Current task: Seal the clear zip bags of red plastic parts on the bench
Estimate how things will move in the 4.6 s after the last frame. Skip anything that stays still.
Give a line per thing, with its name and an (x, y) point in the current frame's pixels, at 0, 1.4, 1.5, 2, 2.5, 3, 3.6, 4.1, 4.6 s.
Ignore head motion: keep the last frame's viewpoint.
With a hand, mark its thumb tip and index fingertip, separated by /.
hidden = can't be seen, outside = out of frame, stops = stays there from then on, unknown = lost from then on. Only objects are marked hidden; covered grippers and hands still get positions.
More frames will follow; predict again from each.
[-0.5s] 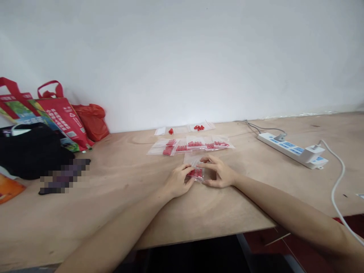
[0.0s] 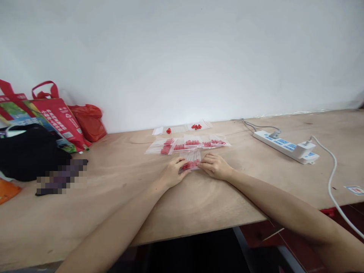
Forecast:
left hand: (190, 170)/(190, 163) (183, 165)/(186, 165) (183, 165)/(186, 164) (186, 167)/(189, 166) (187, 168)/(190, 166) (190, 169)/(192, 169) (192, 171)/(195, 170) (178, 163)/(180, 164) (185, 169)/(187, 163)
right hand: (201, 167)/(198, 168) (208, 158)/(206, 160) (208, 158)/(206, 160) (204, 162)/(203, 163) (202, 165)/(200, 165) (200, 168)/(197, 166) (197, 169)/(196, 170) (212, 154)/(212, 157) (202, 168)/(194, 166)

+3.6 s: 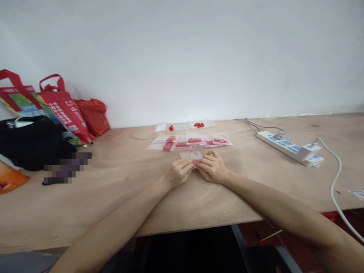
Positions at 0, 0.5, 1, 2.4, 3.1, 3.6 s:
clear zip bag of red parts: (192, 159) (188, 155) (195, 161) (185, 139) stops
clear zip bag of red parts: (168, 139) (168, 139) (168, 139) (163, 139) (189, 158) (191, 160)
left hand: (193, 168)/(196, 167) (179, 160)/(182, 161) (187, 166)/(188, 160) (160, 140)/(163, 138) (187, 168)/(194, 164) (182, 165)/(189, 163)
right hand: (198, 166)/(197, 167) (213, 152)/(214, 155) (203, 166)/(195, 163) (188, 145)/(186, 136) (197, 168)/(195, 165) (199, 167)/(194, 168)

